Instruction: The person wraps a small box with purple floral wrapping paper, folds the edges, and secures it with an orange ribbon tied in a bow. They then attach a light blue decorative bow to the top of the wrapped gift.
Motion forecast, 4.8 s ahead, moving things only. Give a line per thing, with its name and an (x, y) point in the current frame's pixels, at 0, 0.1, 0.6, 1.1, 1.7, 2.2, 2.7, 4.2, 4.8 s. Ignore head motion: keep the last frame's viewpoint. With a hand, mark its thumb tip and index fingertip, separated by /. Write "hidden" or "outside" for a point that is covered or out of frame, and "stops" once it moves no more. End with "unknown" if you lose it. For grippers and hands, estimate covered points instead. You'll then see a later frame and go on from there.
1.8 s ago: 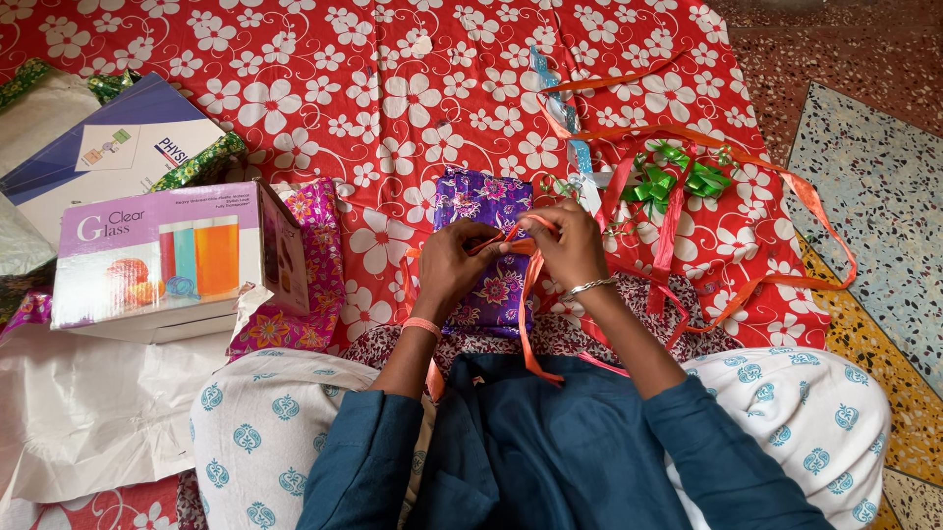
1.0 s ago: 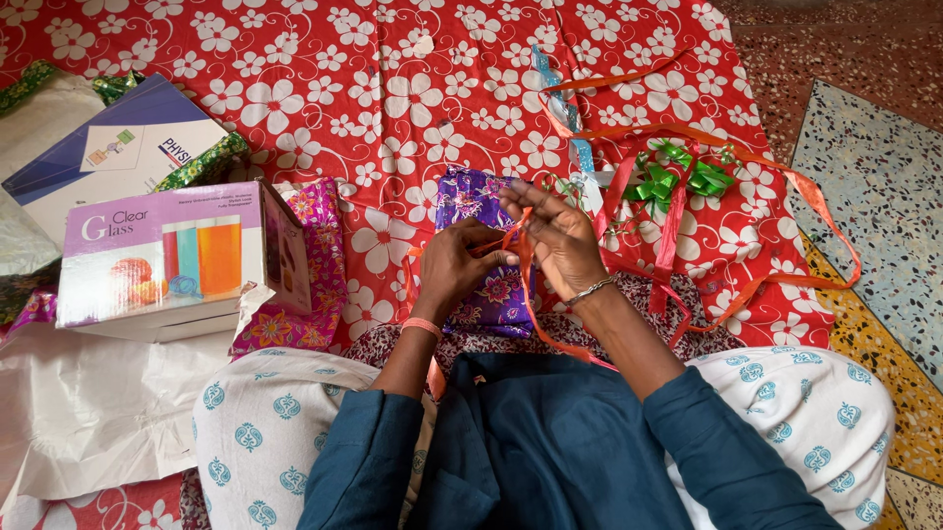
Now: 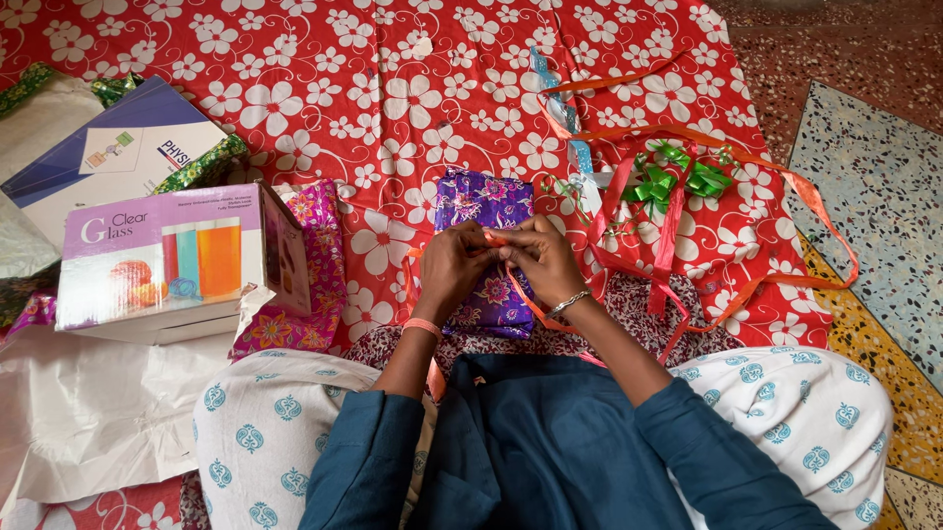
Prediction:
left hand: (506, 251)/(496, 248) (502, 252)/(494, 248) (497, 259)/(497, 249) (502, 260)/(502, 247) (492, 247)/(492, 235) (458, 260)/(448, 252) (447, 252)/(447, 247) (488, 224)/(490, 215) (426, 208)/(424, 202)
right hand: (500, 251)/(490, 231) (502, 258)/(488, 234) (506, 256)/(488, 241) (501, 247)/(508, 245) (504, 242)/(516, 248) (506, 240)/(518, 246) (504, 241)/(516, 248) (529, 226)/(517, 234) (514, 233)/(514, 231)

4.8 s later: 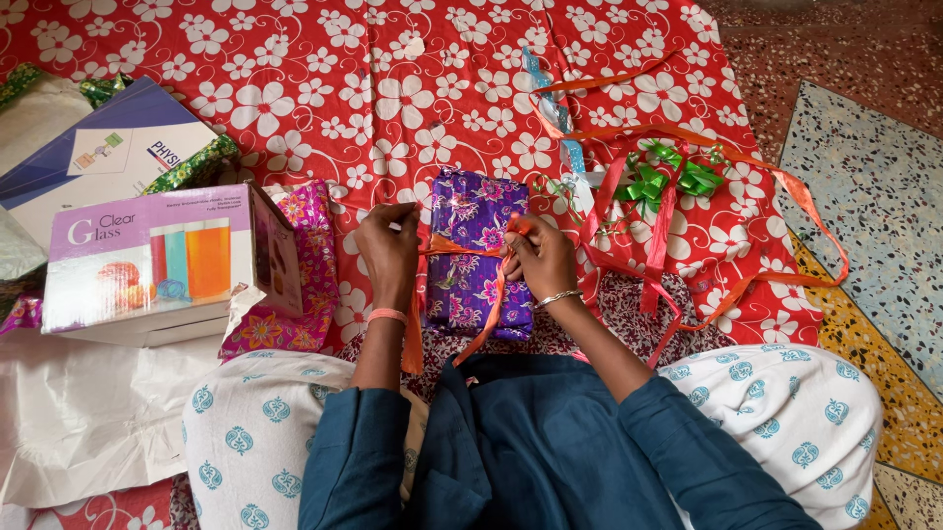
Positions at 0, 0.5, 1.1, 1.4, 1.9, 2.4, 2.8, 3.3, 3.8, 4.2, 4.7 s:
left hand: (417, 210)/(414, 203) (476, 228)/(486, 218) (494, 237)/(480, 221) (489, 241)/(482, 224) (482, 230)/(488, 215) (486, 233)/(483, 233) (495, 248)/(486, 243) (483, 247)/(477, 245) (475, 223)/(471, 232) (478, 224)/(466, 228) (467, 219)/(462, 234)
right hand: (506, 234)/(505, 233) (498, 235)/(513, 227) (501, 244)/(501, 232) (499, 239)/(501, 238) (498, 240)/(498, 243) (506, 228)/(504, 232) (506, 226)/(507, 227) (501, 229)/(508, 229) (488, 240)/(490, 235) (491, 240)/(486, 245) (490, 245)/(501, 224)

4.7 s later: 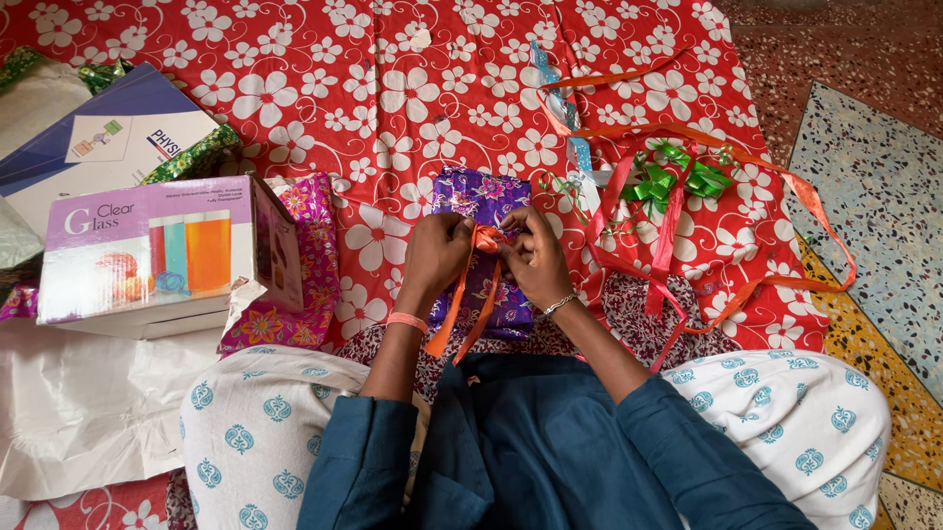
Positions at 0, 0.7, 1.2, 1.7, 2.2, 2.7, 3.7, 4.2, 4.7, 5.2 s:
purple floral wrapped gift box: (482, 255) (482, 255) (482, 255) (482, 255) (482, 255) (482, 255) (478, 241) (493, 230) (482, 249) (485, 253)
orange gift-tying ribbon: (486, 238) (481, 239) (484, 241) (479, 238) (474, 239) (475, 238) (478, 235) (492, 259) (489, 271) (493, 273)
left hand: (470, 219)/(464, 234) (471, 220)/(465, 234) (467, 232)/(458, 232) (414, 232)/(408, 235) (406, 238)/(394, 243) (402, 238)/(390, 245) (382, 196)/(421, 213) (399, 213)/(405, 189) (459, 242)/(389, 164) (466, 252)/(468, 192)
right hand: (493, 246)/(504, 224) (479, 251)/(488, 237) (499, 242)/(507, 244) (548, 235)/(554, 238) (561, 237)/(563, 240) (566, 237)/(565, 239) (561, 220)/(536, 218) (579, 215)/(562, 205) (544, 235)/(558, 207) (547, 238)/(569, 195)

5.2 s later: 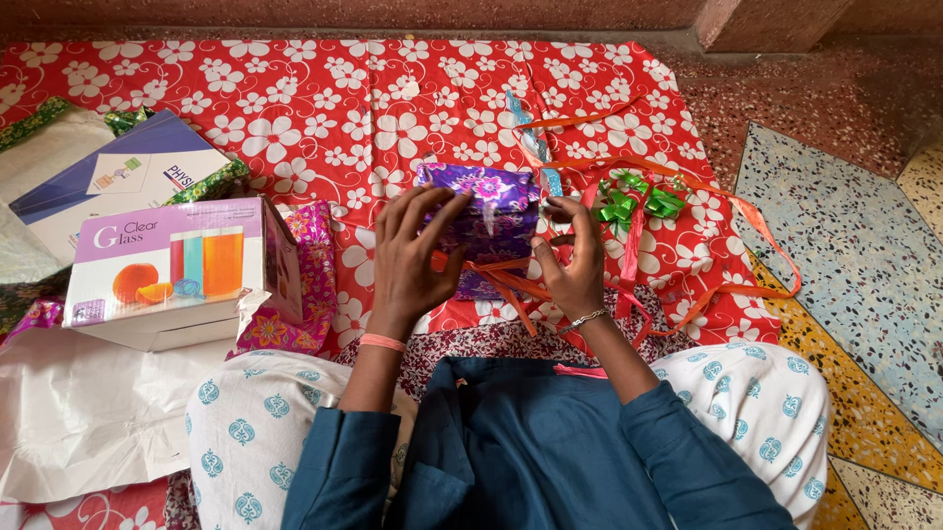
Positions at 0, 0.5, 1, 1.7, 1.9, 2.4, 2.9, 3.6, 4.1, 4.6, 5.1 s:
left hand: (460, 249)/(462, 192) (473, 234)/(483, 215) (470, 227)/(494, 201) (489, 220)/(490, 178) (490, 226)/(502, 189) (503, 229)/(499, 200) (499, 219)/(498, 204) (508, 205)/(497, 203) (499, 218)/(502, 191) (497, 218)/(504, 190) (487, 217)/(493, 192)
right hand: (533, 237)/(551, 199) (506, 247)/(510, 216) (506, 231)/(509, 225) (529, 205)/(533, 202) (528, 205)/(532, 200) (516, 214)/(521, 207) (518, 228)/(513, 217) (521, 227)/(518, 211) (518, 228)/(520, 208) (521, 220)/(518, 206) (544, 250)/(577, 168)

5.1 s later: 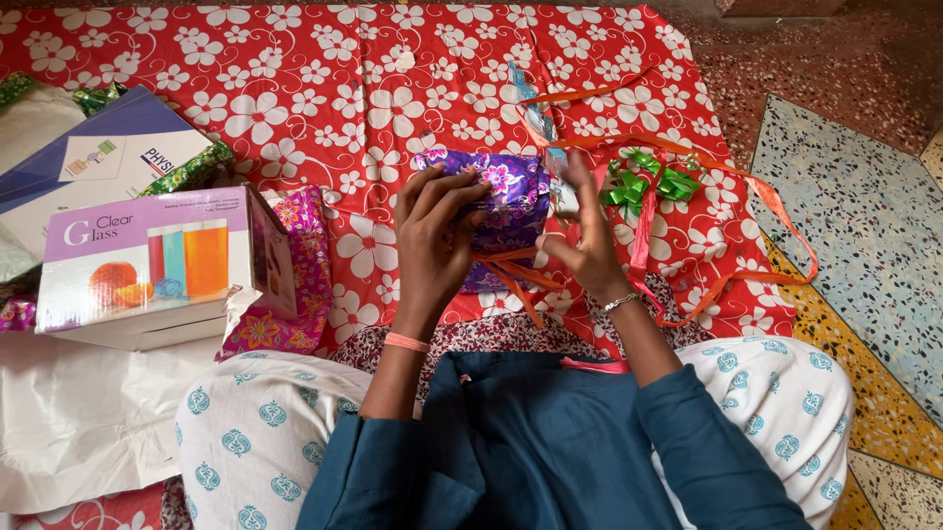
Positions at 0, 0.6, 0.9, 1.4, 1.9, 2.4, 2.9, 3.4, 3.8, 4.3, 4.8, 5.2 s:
purple floral wrapped gift box: (483, 218) (492, 189) (511, 188) (481, 225) (484, 238) (464, 248) (459, 251) (462, 247) (455, 253) stops
orange gift-tying ribbon: (492, 259) (484, 227) (541, 196) (501, 215) (493, 243) (467, 240) (462, 232) (470, 228) (453, 234) stops
light blue pull-bow ribbon: (548, 134) (548, 134) (548, 134) (548, 134) (548, 134) (548, 134) (548, 134) (548, 134) (548, 134) (549, 157) (459, 210) (441, 245)
left hand: (481, 213)/(487, 186) (424, 200)/(385, 182) (510, 252)/(476, 249) (461, 231)/(446, 266) (445, 228)/(444, 231) (415, 213)/(413, 225) (412, 217)/(407, 231) (489, 236)/(451, 191) (509, 245)/(482, 203) (503, 236)/(478, 204) (447, 229)/(460, 225) (451, 254)/(446, 252)
right hand: (542, 245)/(577, 157) (507, 240)/(552, 183) (490, 249)/(533, 206) (462, 292)/(477, 241) (549, 212)/(554, 237) (536, 222)/(520, 223) (534, 224)/(509, 225) (518, 231)/(520, 223) (542, 201)/(558, 170) (557, 173)/(557, 165) (489, 223)/(491, 207) (480, 261)/(480, 253)

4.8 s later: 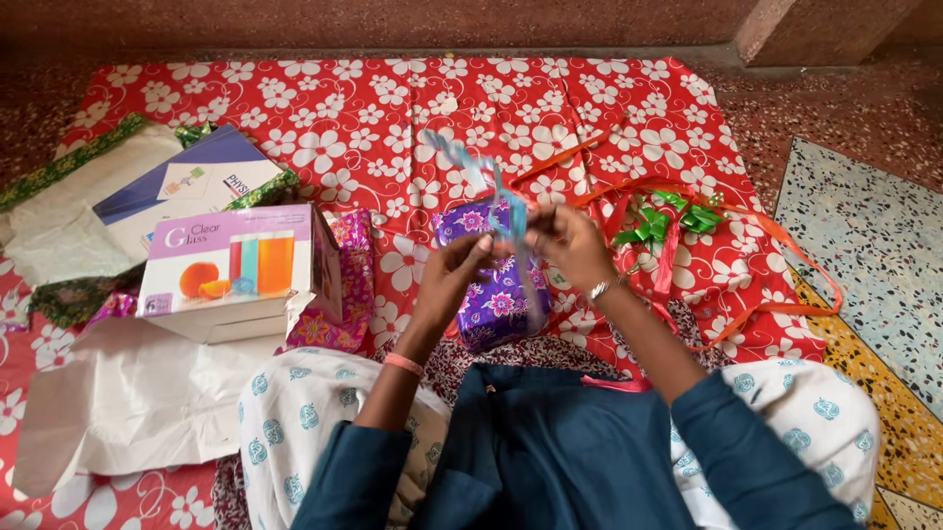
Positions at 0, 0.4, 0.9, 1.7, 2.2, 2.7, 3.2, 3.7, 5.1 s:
light blue pull-bow ribbon: (510, 218) (491, 249) (468, 256) (461, 258) (460, 255) (457, 254) (470, 252) stops
left hand: (486, 240)/(499, 238) (489, 265)/(484, 262) (490, 265)/(480, 271) (488, 280)/(492, 293) (491, 277)/(465, 277) (486, 278)/(471, 277) (477, 274)/(475, 269) (480, 278)/(479, 268) (508, 272)/(505, 306)
right hand: (526, 237)/(528, 221) (516, 272)/(516, 265) (494, 275)/(491, 271) (500, 275)/(489, 279) (503, 273)/(490, 279) (517, 257)/(493, 271) (501, 277)/(491, 274) (505, 264)/(491, 271) (519, 261)/(516, 274)

